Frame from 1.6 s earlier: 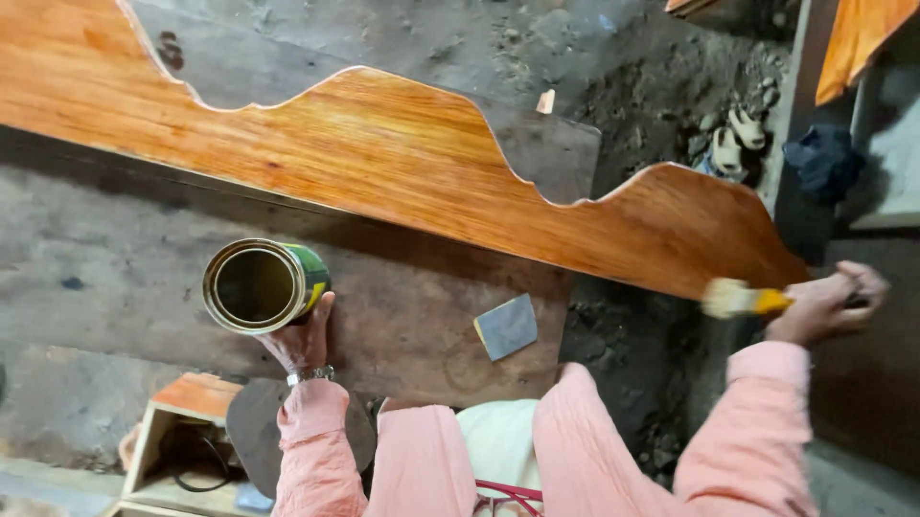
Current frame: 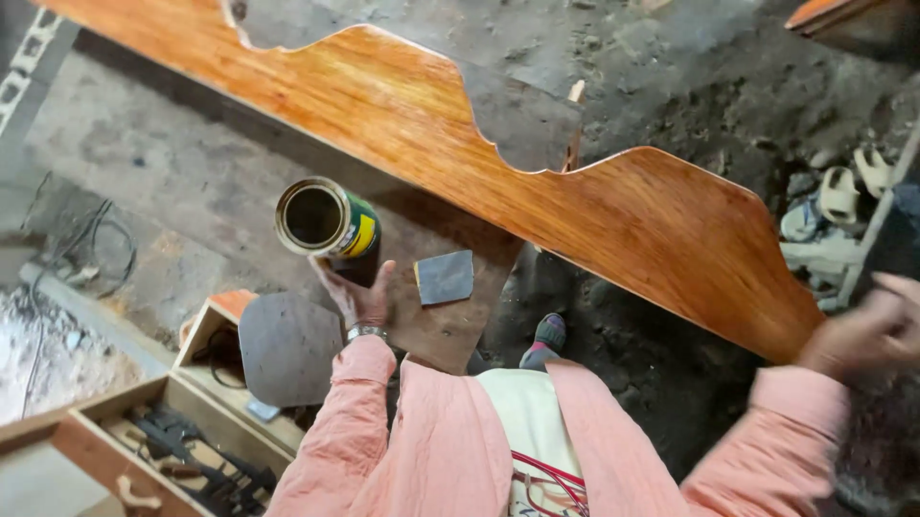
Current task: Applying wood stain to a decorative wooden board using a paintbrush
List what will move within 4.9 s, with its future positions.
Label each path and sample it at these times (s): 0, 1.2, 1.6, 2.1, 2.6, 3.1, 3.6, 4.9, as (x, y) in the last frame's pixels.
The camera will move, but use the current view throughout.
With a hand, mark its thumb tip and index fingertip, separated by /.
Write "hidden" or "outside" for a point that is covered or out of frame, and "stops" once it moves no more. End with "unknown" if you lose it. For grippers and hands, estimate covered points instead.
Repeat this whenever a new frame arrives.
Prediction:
green and yellow can of wood stain: (328, 223) (328, 223) (328, 223) (328, 223) (328, 223) (332, 206) (399, 236) (381, 245)
yellow-handled paintbrush: hidden (758, 213) (602, 219) (639, 196) (672, 174) (730, 276) (568, 211) (711, 301)
gray sandpaper piece: (444, 277) (444, 277) (452, 278) (402, 287) (323, 288) stops
left hand: (395, 266)/(316, 257) (450, 298)/(413, 268) (466, 302)/(443, 261) (401, 309)/(383, 274) (325, 269)/(275, 215) (354, 240)/(310, 191) (393, 274)/(418, 216) (374, 260)/(388, 227)

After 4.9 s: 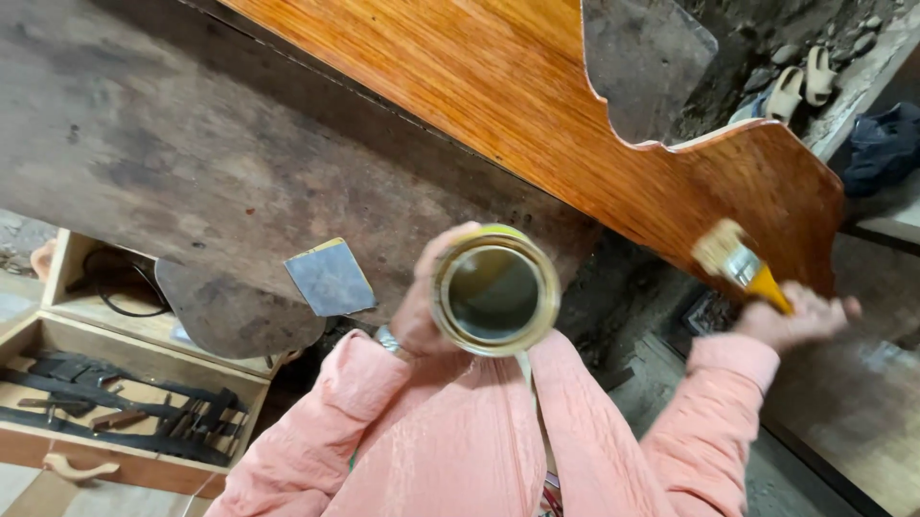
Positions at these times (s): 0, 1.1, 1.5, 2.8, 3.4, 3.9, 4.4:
green and yellow can of wood stain: (494, 290) (368, 227) (399, 231) (399, 231) (399, 231) (399, 231) (399, 239)
yellow-handled paintbrush: (747, 269) (811, 320) (884, 309) (737, 241) (864, 337) (772, 220) (840, 322)
left hand: (475, 300)/(467, 230) (438, 238)/(364, 218) (458, 244)/(366, 273) (485, 247)/(398, 263) (482, 248)/(404, 270) (485, 255)/(406, 272) (455, 234)/(351, 245)
right hand: (837, 300)/(857, 297) (914, 355)/(903, 354) outside (833, 207)/(784, 222) outside (788, 198)/(759, 204) outside/(917, 360)

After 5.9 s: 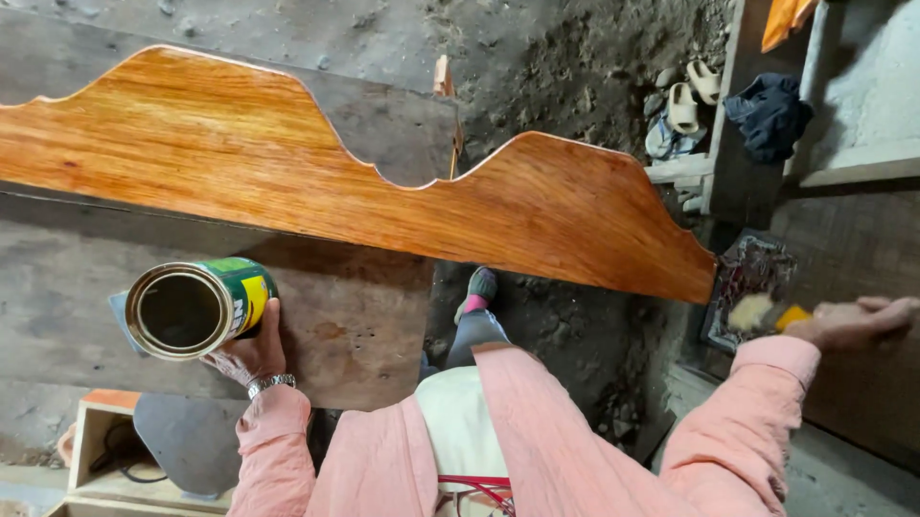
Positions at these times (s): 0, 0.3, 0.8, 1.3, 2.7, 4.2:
yellow-handled paintbrush: (779, 316) (688, 258) (492, 133) (711, 147) (592, 182) (412, 233)
right hand: (910, 301)/(875, 307) (639, 149)/(640, 150) (560, 48)/(538, 70) (856, 113)/(819, 114) (556, 134)/(558, 147) (383, 205)/(393, 243)

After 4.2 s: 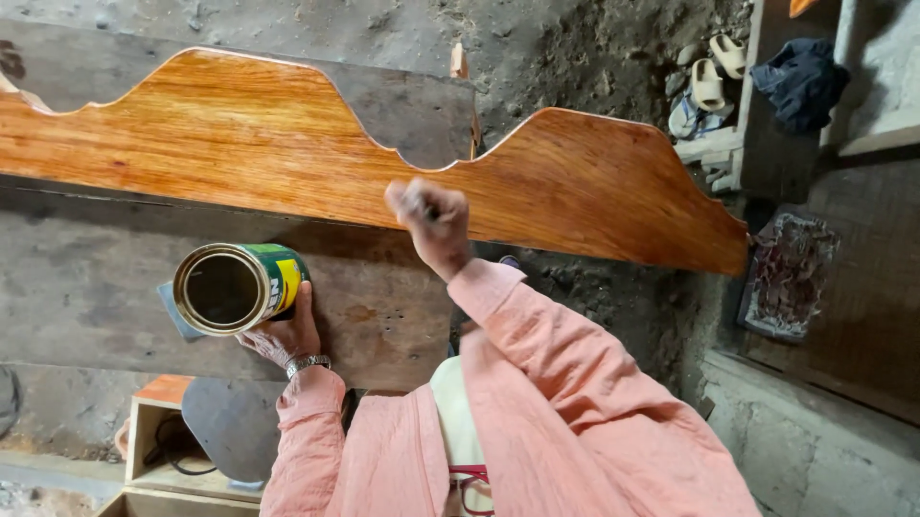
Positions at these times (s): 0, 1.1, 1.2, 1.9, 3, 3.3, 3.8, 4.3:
yellow-handled paintbrush: (431, 211) (470, 188) (387, 174) (519, 86) (609, 104) (736, 202) (705, 154) (754, 186)
left hand: (307, 286)/(235, 307) (306, 285)/(238, 298) (305, 287)/(241, 295) (306, 285)/(247, 290) (297, 287)/(233, 299) stops
right hand: (403, 185)/(414, 223) (454, 165)/(461, 192) (360, 153)/(378, 186) outside (740, 37)/(694, 65) (898, 159)/(843, 176) (852, 145)/(808, 137) (901, 169)/(854, 184)

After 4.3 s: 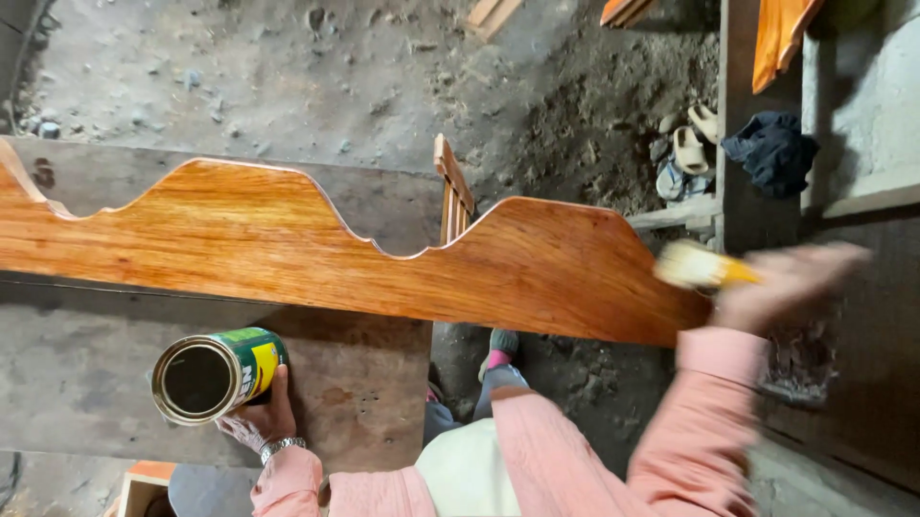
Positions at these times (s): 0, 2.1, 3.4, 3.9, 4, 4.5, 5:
green and yellow can of wood stain: (217, 373) (226, 360) (239, 358) (229, 365) stops
yellow-handled paintbrush: (713, 269) hidden (544, 275) (409, 277) (490, 257) (434, 218) (546, 174)
left hand: (282, 370)/(221, 388) (291, 361)/(219, 384) (299, 364)/(206, 380) (292, 365)/(215, 371) (292, 364)/(213, 371) (289, 363)/(227, 363) (290, 363)/(232, 361)
right hand: (845, 256)/(805, 269) (690, 253)/(686, 251) (533, 269)/(535, 266) (456, 207)/(455, 232) (556, 189)/(546, 222) (506, 126)/(493, 166) (617, 90)/(606, 124)

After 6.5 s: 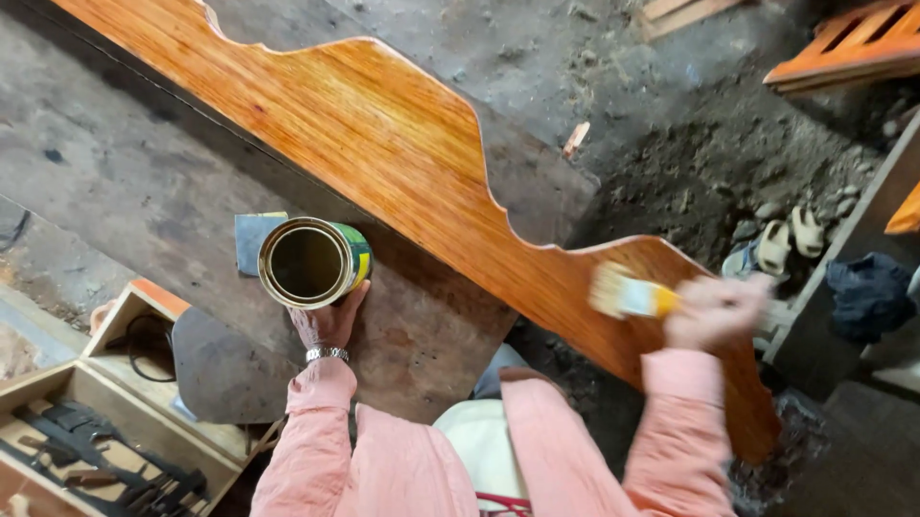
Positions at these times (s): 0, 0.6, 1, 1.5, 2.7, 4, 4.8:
green and yellow can of wood stain: (313, 263) (316, 257) (318, 264) (331, 255) (304, 254) (325, 250) (318, 247)
yellow-handled paintbrush: (643, 297) (546, 223) (676, 312) (499, 263) (488, 286) (445, 284) (457, 275)
left hand: (367, 288)/(306, 261) (365, 286)/(298, 262) (365, 286)/(325, 269) (365, 290)/(285, 261) (341, 317)/(246, 271) (366, 311)/(280, 262) (357, 283)/(265, 234)
right hand: (756, 280)/(728, 308) (656, 186)/(620, 216) (768, 277)/(735, 307) (516, 220)/(502, 246) (483, 263)/(482, 293) (492, 267)/(474, 287) (520, 268)/(495, 287)

